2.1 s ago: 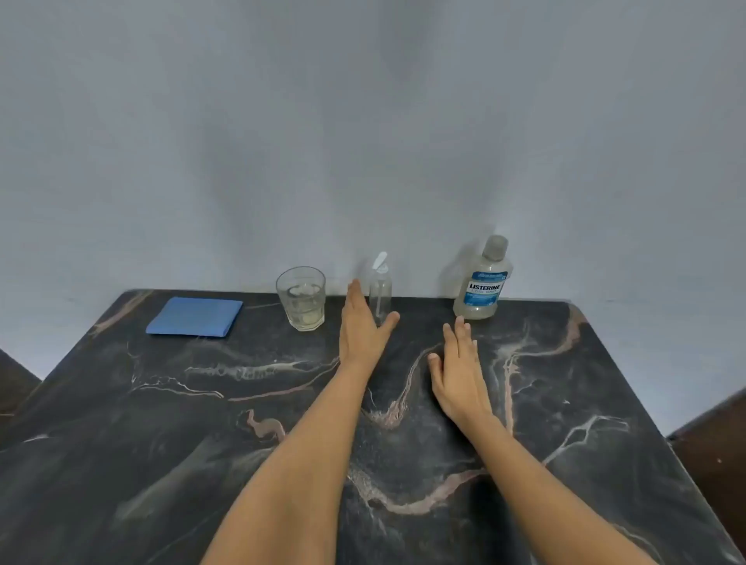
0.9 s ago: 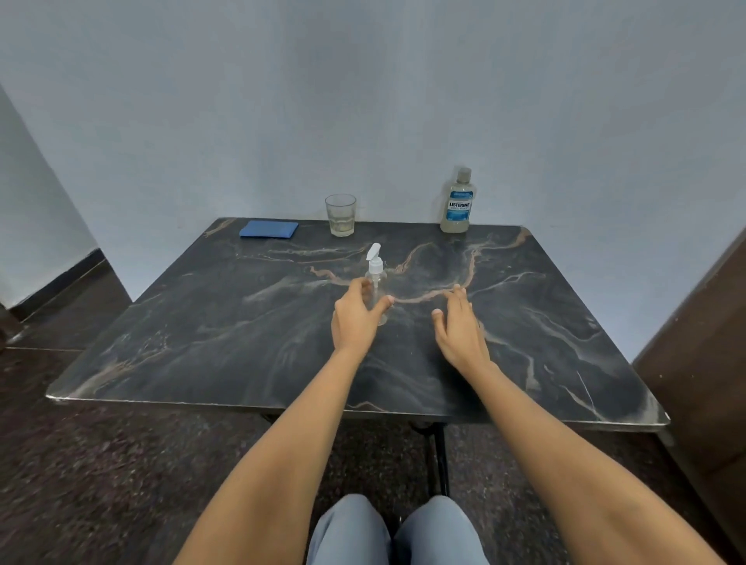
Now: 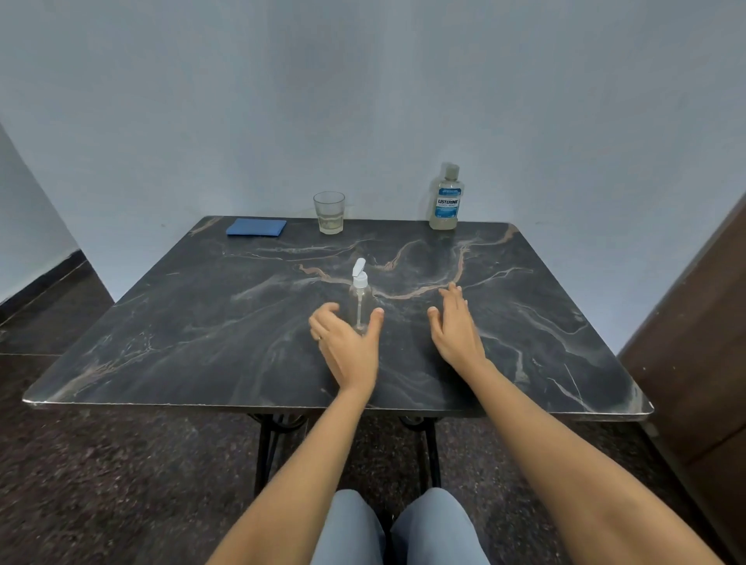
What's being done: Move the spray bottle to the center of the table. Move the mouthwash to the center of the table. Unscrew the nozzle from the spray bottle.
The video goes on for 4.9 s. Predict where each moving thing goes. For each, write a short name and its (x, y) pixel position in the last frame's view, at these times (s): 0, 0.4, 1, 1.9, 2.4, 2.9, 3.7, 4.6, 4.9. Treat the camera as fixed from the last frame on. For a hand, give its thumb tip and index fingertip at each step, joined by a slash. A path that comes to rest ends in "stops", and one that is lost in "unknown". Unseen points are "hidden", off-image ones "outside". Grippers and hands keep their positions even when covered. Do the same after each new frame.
white pump nozzle: (360, 276) (360, 276) (360, 276) (360, 276) (360, 276) (360, 276) (360, 274) (359, 254) (408, 197)
Listerine mouthwash bottle: (446, 203) (446, 203) (446, 203) (469, 235) (499, 295) (496, 302) (482, 296) stops
translucent mouthwash cap: (451, 171) (451, 171) (451, 171) (481, 197) (511, 251) (508, 257) stops
left hand: (384, 313)/(348, 309) (430, 292)/(419, 279) (426, 272)/(417, 267) (435, 292)/(426, 292) (423, 331)/(414, 328) (392, 330)/(375, 326) (366, 326)/(362, 316) (373, 321)/(359, 310) (376, 321)/(359, 308)
right hand: (435, 306)/(441, 288) (456, 275)/(465, 261) (454, 219)/(470, 208) (469, 246)/(468, 234) (497, 306)/(494, 287) (502, 314)/(516, 291) (345, 282)/(359, 281) (356, 258)/(358, 247) (399, 201)/(408, 204)

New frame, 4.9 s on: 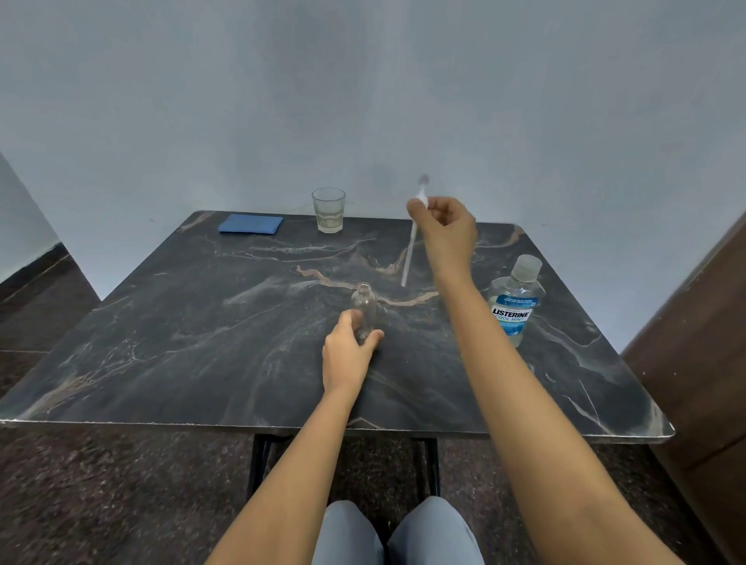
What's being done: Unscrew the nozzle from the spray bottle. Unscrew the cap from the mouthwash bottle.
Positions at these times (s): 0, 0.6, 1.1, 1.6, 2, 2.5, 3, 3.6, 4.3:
white pump nozzle: (420, 200) (410, 317) stops
translucent mouthwash cap: (527, 268) (527, 268) hidden hidden hidden (529, 264) hidden hidden (541, 257)
left hand: (379, 330)/(361, 317) (384, 330)/(357, 311) (440, 310)/(415, 294) (516, 329)/(495, 301) (510, 328)/(506, 305) (509, 331)/(505, 308) stops
right hand: (410, 204)/(419, 207) (399, 318)/(424, 314) (491, 241)/(520, 238) (484, 258)/(541, 269) (508, 244)/(536, 272) (499, 279)/(539, 269) (514, 247)/(546, 271) (513, 263)/(526, 266) (550, 263)/(523, 265)

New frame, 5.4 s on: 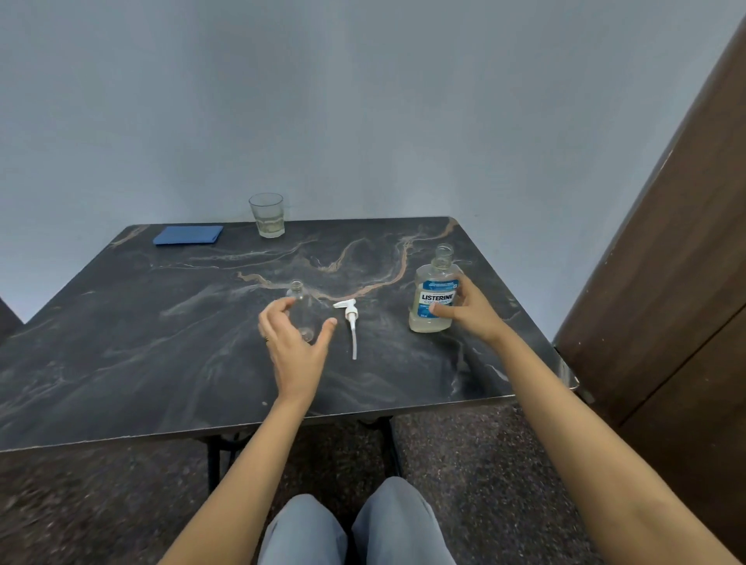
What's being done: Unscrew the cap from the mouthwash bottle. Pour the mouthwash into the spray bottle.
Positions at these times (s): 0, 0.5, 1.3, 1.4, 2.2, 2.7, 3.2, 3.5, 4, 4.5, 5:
Listerine mouthwash bottle: (435, 296) (391, 288) (349, 289) (349, 287) (349, 280) (348, 277) stops
left hand: (333, 319)/(295, 299) (314, 329)/(292, 309) stops
right hand: (432, 312)/(439, 281) (386, 303)/(391, 278) (359, 307)/(351, 282) (359, 306)/(352, 280) (359, 292)/(353, 268) (365, 285)/(352, 266) (364, 283)/(351, 264) (363, 284)/(351, 265) (366, 281)/(352, 264) stops

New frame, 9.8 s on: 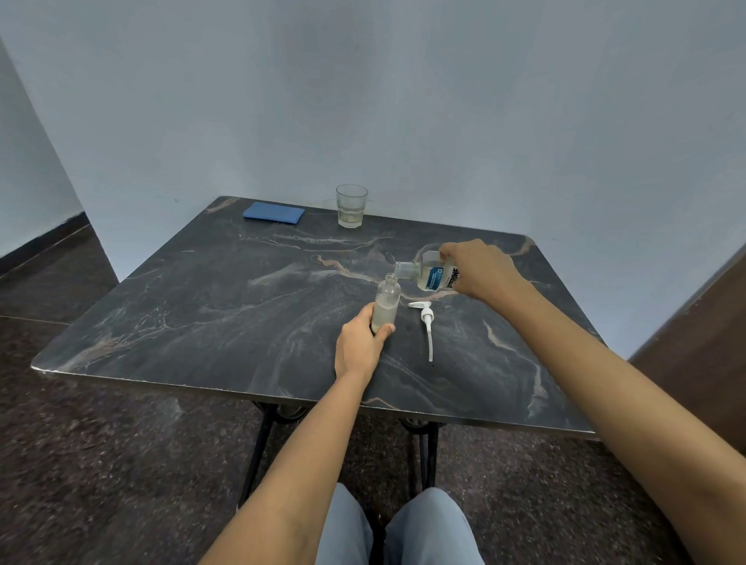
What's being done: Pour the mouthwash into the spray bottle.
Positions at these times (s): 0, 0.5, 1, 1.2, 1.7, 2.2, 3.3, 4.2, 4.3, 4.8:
right hand: (459, 270)/(443, 255) (456, 268)/(442, 251) (455, 269)/(442, 252) (457, 268)/(443, 253) (461, 265)/(442, 251) (459, 266)/(442, 250) (462, 264)/(441, 247) (461, 262)/(442, 247) (461, 263)/(441, 248) (456, 296)/(445, 275)

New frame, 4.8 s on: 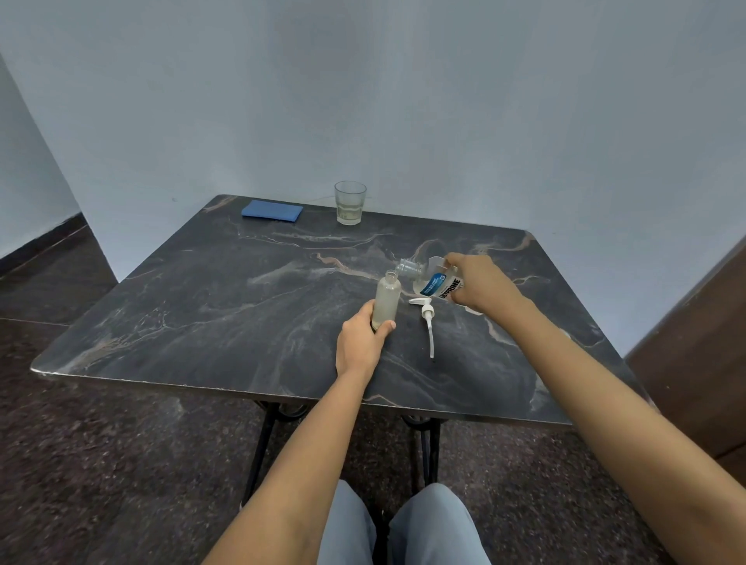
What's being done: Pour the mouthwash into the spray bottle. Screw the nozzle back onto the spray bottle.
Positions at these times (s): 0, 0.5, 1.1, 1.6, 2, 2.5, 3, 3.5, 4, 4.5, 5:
white pump nozzle: (427, 311) (427, 311) (427, 311) (418, 303) (438, 236) (426, 211) (396, 257) (395, 267) stops
Listerine mouthwash bottle: (439, 281) (480, 288) (498, 304) stops
right hand: (456, 291)/(445, 270) (472, 300)/(487, 279) (491, 314)/(519, 292) (420, 311)/(423, 303) (434, 243)/(434, 232) (418, 224)/(426, 211) (391, 269)/(407, 252) (391, 279)/(407, 263) (394, 274)/(393, 262) (401, 276)/(398, 260) (394, 278)/(389, 262)

